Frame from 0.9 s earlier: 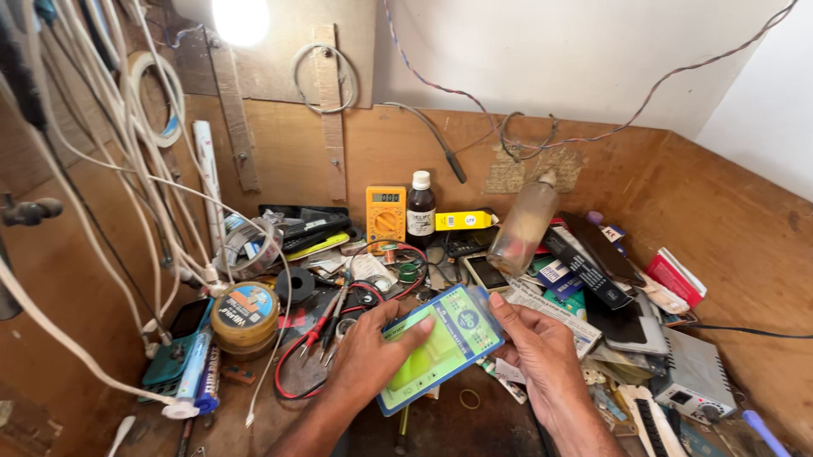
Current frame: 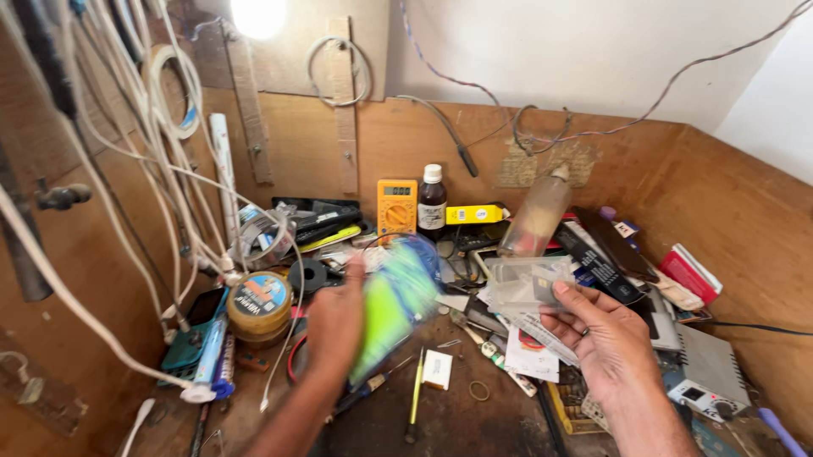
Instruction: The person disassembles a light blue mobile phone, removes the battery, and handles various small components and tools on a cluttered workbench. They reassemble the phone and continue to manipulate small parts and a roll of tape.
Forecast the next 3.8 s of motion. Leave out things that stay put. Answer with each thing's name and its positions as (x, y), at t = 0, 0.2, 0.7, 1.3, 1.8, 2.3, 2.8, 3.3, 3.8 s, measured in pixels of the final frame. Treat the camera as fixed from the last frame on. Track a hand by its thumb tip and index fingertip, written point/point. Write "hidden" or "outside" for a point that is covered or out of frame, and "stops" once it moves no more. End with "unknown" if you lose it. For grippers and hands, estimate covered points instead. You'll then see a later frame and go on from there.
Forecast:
green and blue battery packaging card: (391, 305) (384, 304) (391, 330) (384, 367) (437, 373) (436, 307) (458, 312) (457, 327) (460, 338)
clear plastic blister with grey battery: (528, 286) (501, 291) (458, 295) (466, 309) (473, 304) (541, 291) (504, 298) (510, 265) (487, 299)
left hand: (363, 257)/(368, 301) (387, 275)/(400, 301) (410, 303)/(412, 305) (432, 317)/(439, 301) (444, 327)/(442, 312) (419, 302)/(416, 325) (435, 299)/(473, 300) (443, 316)/(487, 312) (437, 288)/(495, 311)
right hand: (564, 288)/(559, 288) (530, 296)/(529, 294) (520, 302)/(511, 290) (494, 319)/(486, 307) (508, 312)/(487, 314) (568, 293)/(559, 295) (530, 293)/(512, 294) (535, 260)/(531, 247) (497, 284)/(494, 261)

